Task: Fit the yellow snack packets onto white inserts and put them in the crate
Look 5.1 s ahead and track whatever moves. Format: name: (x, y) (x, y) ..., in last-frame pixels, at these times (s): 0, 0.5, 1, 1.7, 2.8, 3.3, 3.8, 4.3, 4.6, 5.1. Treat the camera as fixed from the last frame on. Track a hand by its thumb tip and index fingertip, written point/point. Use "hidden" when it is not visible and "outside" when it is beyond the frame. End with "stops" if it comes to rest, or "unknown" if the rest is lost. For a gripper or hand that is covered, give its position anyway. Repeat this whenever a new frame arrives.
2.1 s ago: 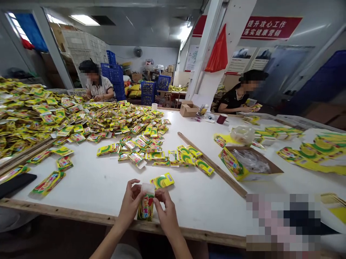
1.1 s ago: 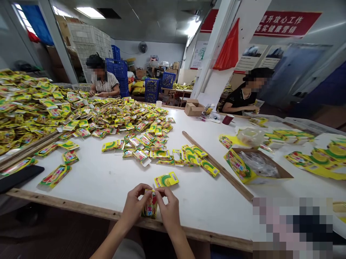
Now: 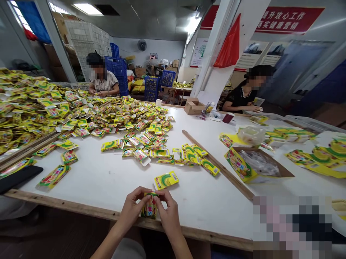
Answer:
yellow snack packet: (150, 206) (175, 213) hidden hidden hidden hidden hidden hidden hidden hidden
yellow snack packet: (166, 181) (166, 181) (164, 181) (160, 205) (159, 205) (202, 229) hidden hidden hidden hidden
yellow snack packet: (142, 157) (142, 157) (142, 157) (142, 157) (142, 157) (142, 157) (146, 160) (156, 199) (153, 203) (151, 206)
left hand: (151, 194)/(153, 193) (156, 191)/(158, 180) (161, 180)/(166, 181) (157, 195)/(159, 194) (159, 190)/(160, 191) (149, 175)/(152, 168) (149, 169)/(147, 161) (159, 195)/(155, 179) (153, 194)/(153, 193) (151, 191)/(153, 190)
right hand: (156, 195)/(154, 193) (183, 203)/(180, 202) (214, 230)/(212, 228) (166, 192)/(164, 192) (165, 190)/(163, 191) (207, 215)/(202, 213) (195, 221)/(192, 220) (161, 195)/(164, 189) (159, 193)/(157, 191) (157, 194)/(155, 192)

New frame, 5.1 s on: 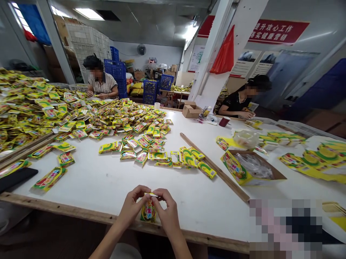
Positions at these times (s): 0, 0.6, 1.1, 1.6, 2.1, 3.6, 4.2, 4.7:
yellow snack packet: (149, 209) (149, 207) (220, 245) hidden hidden hidden hidden hidden
yellow snack packet: (141, 158) (141, 158) (141, 158) (145, 166) (161, 206) (160, 209) (199, 230) hidden
yellow snack packet: hidden hidden hidden (161, 159) (161, 159) (161, 159) (161, 159) (166, 165)
left hand: (149, 193)/(151, 192) (151, 194)/(152, 194) (147, 178)/(146, 174) (141, 172)/(141, 170) (156, 194)/(156, 192) (162, 192)/(161, 193) (158, 187)/(160, 179) (159, 174)/(163, 166)
right hand: (155, 197)/(153, 194) (156, 194)/(153, 195) (224, 240)/(223, 236) (197, 221)/(194, 223) (165, 198)/(167, 190) (165, 192)/(164, 195) (205, 217)/(201, 217) (213, 229)/(210, 232)

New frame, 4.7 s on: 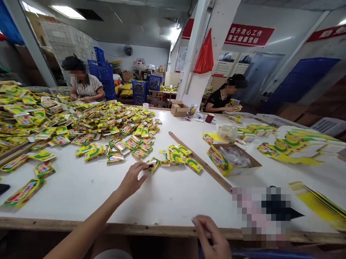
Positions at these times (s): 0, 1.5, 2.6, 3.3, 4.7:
yellow snack packet: (152, 165) (150, 209) hidden hidden hidden
yellow snack packet: hidden (152, 167) (152, 167) (157, 208) (150, 210)
left hand: (146, 174)/(150, 166) (151, 196)/(151, 196) (146, 168)/(149, 168) (154, 195)/(151, 185) (149, 194)/(150, 194)
right hand: (195, 221)/(194, 224) (155, 195)/(154, 196) unknown

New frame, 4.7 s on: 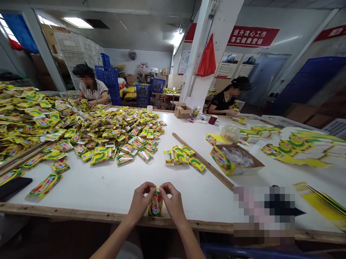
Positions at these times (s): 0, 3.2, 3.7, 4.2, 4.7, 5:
heap of yellow snack packets: (124, 127) (143, 164) (144, 162) stops
yellow snack packet: hidden hidden hidden (174, 191) (180, 200) (179, 203)
left hand: (156, 188)/(156, 189) (126, 143)/(125, 142) (139, 163)/(139, 156) (174, 197)/(170, 179) (181, 204)/(178, 186) (180, 203)/(181, 194)
right hand: (160, 187)/(161, 191) (155, 144)/(155, 139) (158, 178)/(159, 167) (187, 195)/(188, 182) (188, 200)/(189, 191) (185, 199)/(184, 191)

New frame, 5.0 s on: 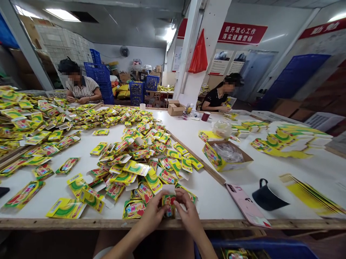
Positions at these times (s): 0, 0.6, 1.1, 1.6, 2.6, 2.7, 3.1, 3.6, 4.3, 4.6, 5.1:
yellow snack packet: (188, 194) (188, 194) (188, 194) (188, 194) (189, 202) (191, 206) (178, 201) (175, 204) stops
left hand: (170, 204)/(172, 194) (170, 199)/(172, 197) (170, 195)/(171, 194) (169, 195)/(171, 195) (164, 204)/(168, 201) (167, 203)/(170, 193) (177, 204)/(174, 184) (173, 195)/(175, 191) (175, 196)/(177, 195) (175, 192)/(177, 192) (175, 193)/(176, 194)
right hand: (175, 199)/(174, 191) (174, 199)/(171, 196) (174, 194)/(172, 195) (174, 194)/(173, 195) (199, 209)/(190, 193) (205, 211)/(190, 193) (188, 199)/(188, 190) (181, 192)/(180, 191) (180, 196)/(178, 195) (179, 191)/(179, 191) (181, 191)/(180, 195)

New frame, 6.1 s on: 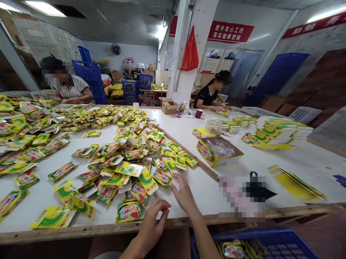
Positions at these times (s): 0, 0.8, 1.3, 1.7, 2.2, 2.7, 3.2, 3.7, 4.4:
yellow snack packet: (162, 178) (174, 200) (174, 203) (174, 204) (174, 206) hidden hidden hidden hidden
yellow snack packet: (148, 181) (148, 181) (148, 181) (148, 181) (148, 181) (149, 179) (169, 199) (174, 205) (174, 204)
left hand: (168, 210)/(173, 209) (174, 200)/(171, 186) (173, 195)/(174, 189) (172, 191)/(174, 190) (173, 197)/(176, 197) (153, 186)/(155, 185) (169, 187)/(171, 190) (171, 200)/(175, 194) (170, 198)/(169, 189)
right hand: (172, 183)/(171, 177) (179, 196)/(179, 187) (178, 192)/(175, 188) (176, 189)/(175, 191) (176, 196)/(175, 197) (222, 221)/(224, 223) (177, 197)/(177, 193) (178, 196)/(173, 195) (180, 194)/(179, 190)

